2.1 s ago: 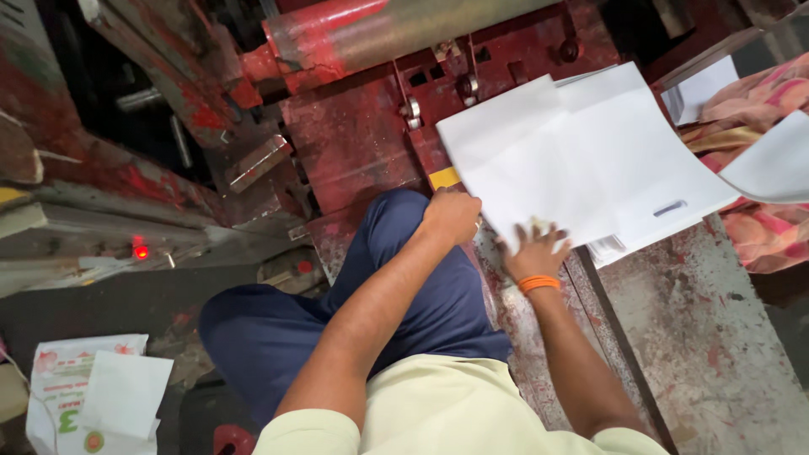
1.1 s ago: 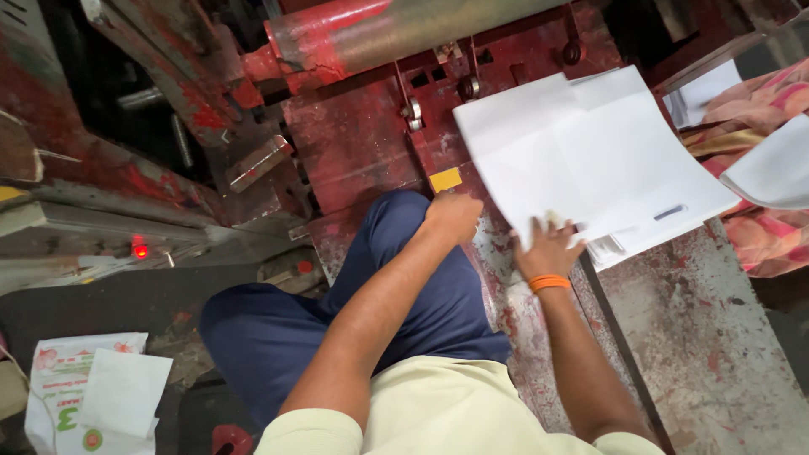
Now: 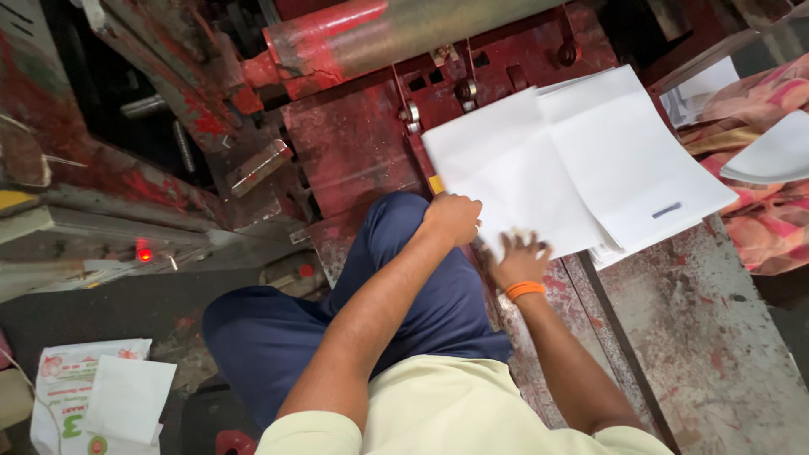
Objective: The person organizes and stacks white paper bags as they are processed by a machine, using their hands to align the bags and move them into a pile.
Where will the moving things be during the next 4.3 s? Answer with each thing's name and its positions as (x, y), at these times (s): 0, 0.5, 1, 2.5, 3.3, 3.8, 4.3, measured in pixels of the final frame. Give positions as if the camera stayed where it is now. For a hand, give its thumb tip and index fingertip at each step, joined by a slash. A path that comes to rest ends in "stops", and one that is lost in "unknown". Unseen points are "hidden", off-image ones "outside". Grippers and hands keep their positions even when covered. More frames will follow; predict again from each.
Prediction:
white paper bag: (512, 179) (468, 153) hidden hidden hidden hidden hidden
white paper bag: (632, 157) (632, 157) (524, 173) hidden hidden hidden hidden
white paper bag: hidden hidden hidden (631, 163) (481, 165) (435, 86) hidden
white paper bag: hidden hidden hidden hidden (631, 158) (623, 157) (481, 165)
left hand: (477, 226)/(470, 218) (461, 226)/(452, 210) (471, 225)/(466, 217) (459, 217)/(449, 197) (469, 208)/(468, 168) (466, 232)/(463, 225) (471, 219)/(467, 209)
right hand: (486, 250)/(505, 234) (517, 200)/(541, 203) (494, 246)/(514, 228) (482, 227)/(496, 196) (464, 251)/(471, 230) (578, 215)/(619, 196) (466, 259)/(475, 233)

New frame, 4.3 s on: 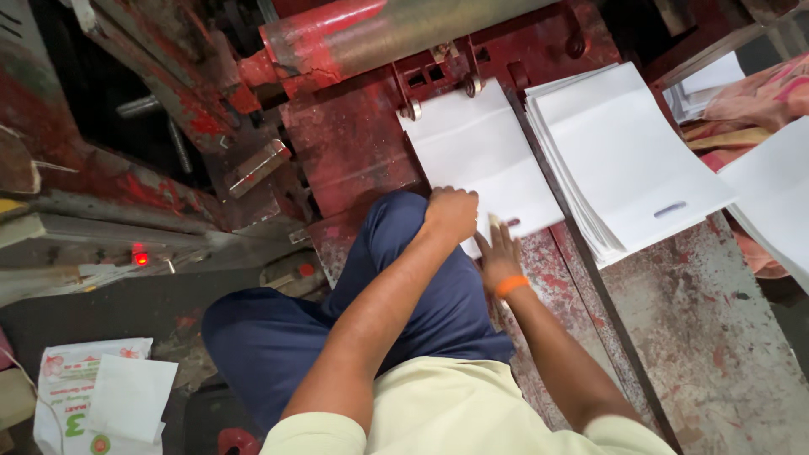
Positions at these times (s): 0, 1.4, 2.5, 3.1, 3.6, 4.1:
white paper bag: (629, 154) (464, 136) hidden hidden hidden hidden
white paper bag: hidden hidden (627, 158) (484, 175) (446, 93) hidden
white paper bag: hidden hidden hidden (628, 157) (629, 153) (487, 178)
left hand: (471, 218)/(467, 208) (460, 211)/(455, 192) (459, 224)/(455, 211) (473, 218)/(468, 211) (461, 229)/(461, 221) (477, 218)/(474, 203)
right hand: (466, 258)/(475, 232) (518, 202)/(532, 186) (553, 199)/(584, 186) (465, 255)/(479, 233) (573, 206)/(623, 185) (467, 255)/(485, 234)

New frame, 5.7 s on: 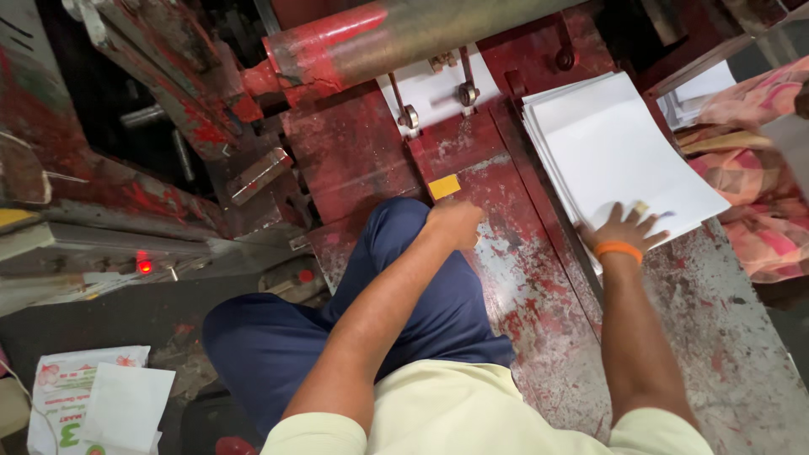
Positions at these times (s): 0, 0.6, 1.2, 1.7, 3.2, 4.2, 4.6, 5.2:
white paper bag: (626, 162) (476, 161) hidden hidden hidden hidden hidden hidden
white paper bag: hidden (626, 161) (583, 167) (473, 156) hidden hidden hidden hidden
white paper bag: hidden hidden hidden hidden (615, 161) (432, 82) hidden hidden
white paper bag: hidden hidden hidden hidden hidden (616, 157) (488, 178) (441, 91)
left hand: (468, 238)/(469, 229) (469, 217)/(464, 193) (467, 231)/(465, 225) (465, 218)/(456, 183) (469, 229)/(467, 224) (468, 243)/(465, 229) (476, 225)/(470, 214) (470, 232)/(465, 223)
right hand: (573, 218)/(612, 199) (460, 246)/(471, 221) (545, 234)/(570, 215) (466, 242)/(476, 212) (564, 220)/(598, 206) (569, 216)/(605, 199) (470, 264)/(480, 242) (568, 225)/(618, 195)

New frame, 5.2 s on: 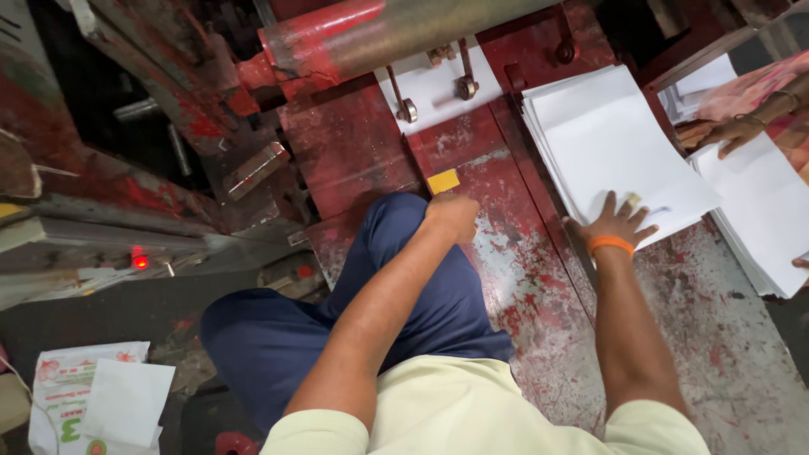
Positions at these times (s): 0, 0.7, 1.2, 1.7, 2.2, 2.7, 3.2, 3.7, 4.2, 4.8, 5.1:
white paper bag: (621, 154) (472, 149) hidden hidden hidden hidden hidden hidden hidden hidden hidden
white paper bag: hidden (624, 157) (591, 164) (474, 153) hidden hidden hidden hidden hidden hidden hidden
white paper bag: hidden hidden hidden (624, 158) (601, 167) (473, 155) (428, 66) hidden hidden hidden hidden
white paper bag: hidden hidden hidden hidden hidden (621, 160) (611, 159) (474, 156) (430, 71) hidden hidden
white paper bag: hidden hidden hidden hidden hidden hidden hidden (619, 159) (617, 154) (473, 153) (448, 107)
left hand: (468, 228)/(463, 219) (460, 211)/(458, 189) (465, 220)/(464, 216) (465, 216)/(459, 193) (469, 228)/(465, 221) (460, 216)/(453, 191) (467, 225)/(463, 218) (464, 212)/(458, 182) (467, 225)/(465, 218) (461, 209)/(455, 185) (463, 227)/(462, 221)
right hand: (566, 220)/(616, 190) (469, 229)/(476, 197) (543, 219)/(569, 205) (466, 232)/(477, 203) (545, 220)/(569, 207) (460, 241)/(467, 210) (555, 214)/(582, 200) (461, 243)/(471, 215) (559, 227)/(606, 199) (463, 244)/(473, 212) (555, 204)/(598, 183)

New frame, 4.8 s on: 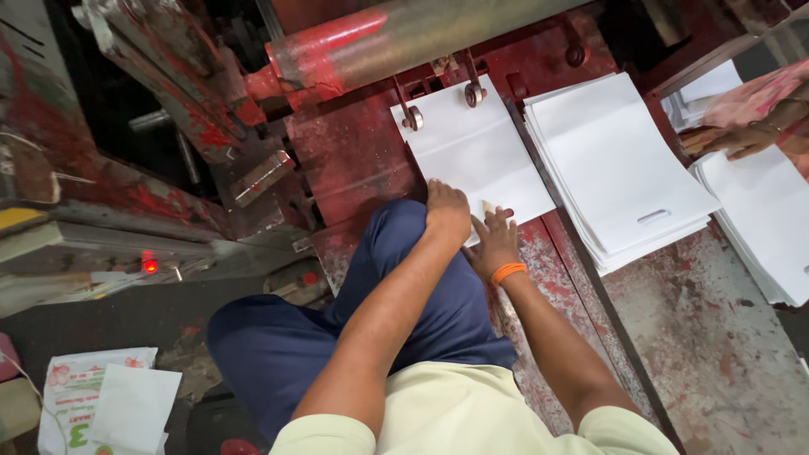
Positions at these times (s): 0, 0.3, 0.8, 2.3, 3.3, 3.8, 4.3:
white paper bag: (474, 158) (449, 113) hidden hidden hidden hidden hidden
white paper bag: (622, 163) (619, 157) (488, 180) hidden hidden hidden hidden
white paper bag: hidden hidden (619, 160) (462, 133) hidden hidden hidden
white paper bag: hidden hidden hidden (619, 162) (461, 139) hidden hidden
white paper bag: hidden hidden hidden hidden (611, 158) (506, 186) (469, 159)
left hand: (463, 214)/(457, 190) (465, 232)/(464, 225) (466, 210)/(468, 194) (460, 228)/(456, 215) (463, 231)/(460, 223) (473, 220)/(470, 211) (460, 230)/(456, 219)
right hand: (465, 249)/(475, 216) (557, 209)/(600, 187) (470, 256)/(482, 235) (532, 217)/(546, 194) (518, 204)/(535, 201) (485, 261)/(503, 242) (510, 208)/(532, 188)

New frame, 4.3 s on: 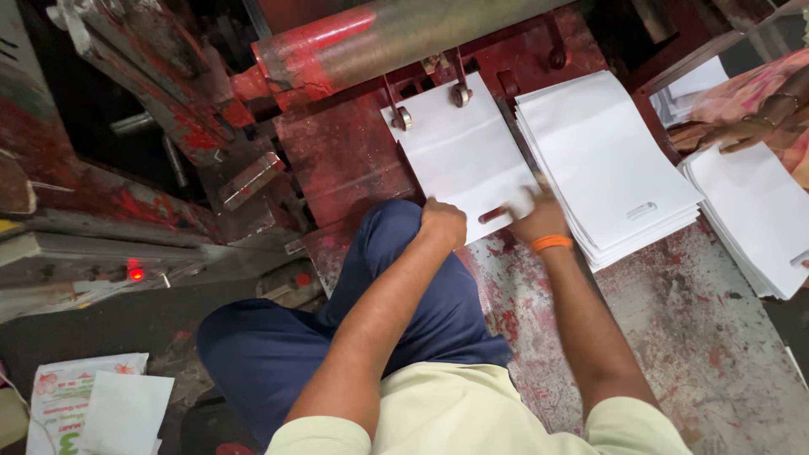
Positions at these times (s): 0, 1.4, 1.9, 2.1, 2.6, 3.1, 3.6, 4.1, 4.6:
white paper bag: hidden (556, 172) (466, 152) (458, 141) hidden hidden hidden hidden hidden
white paper bag: hidden hidden hidden (617, 159) (506, 187) (459, 151) hidden hidden hidden
white paper bag: hidden hidden hidden hidden (617, 156) (616, 156) (513, 182) (460, 155) hidden
white paper bag: hidden hidden hidden hidden hidden hidden (627, 150) (627, 150) (531, 165)
left hand: (453, 228)/(449, 218) (461, 224)/(459, 220) (455, 213)/(449, 191) (454, 227)/(452, 220) (459, 219)/(458, 207) (467, 221)/(462, 214) (460, 219)/(461, 211) (453, 221)/(451, 204) (464, 225)/(461, 220)
right hand: (503, 206)/(524, 185) (520, 234)/(547, 217) (459, 238)/(467, 206) (520, 201)/(552, 172) (485, 250)/(497, 231) (534, 177)/(574, 149) (481, 228)/(488, 210) (501, 188)/(519, 162) (497, 234)/(514, 216)

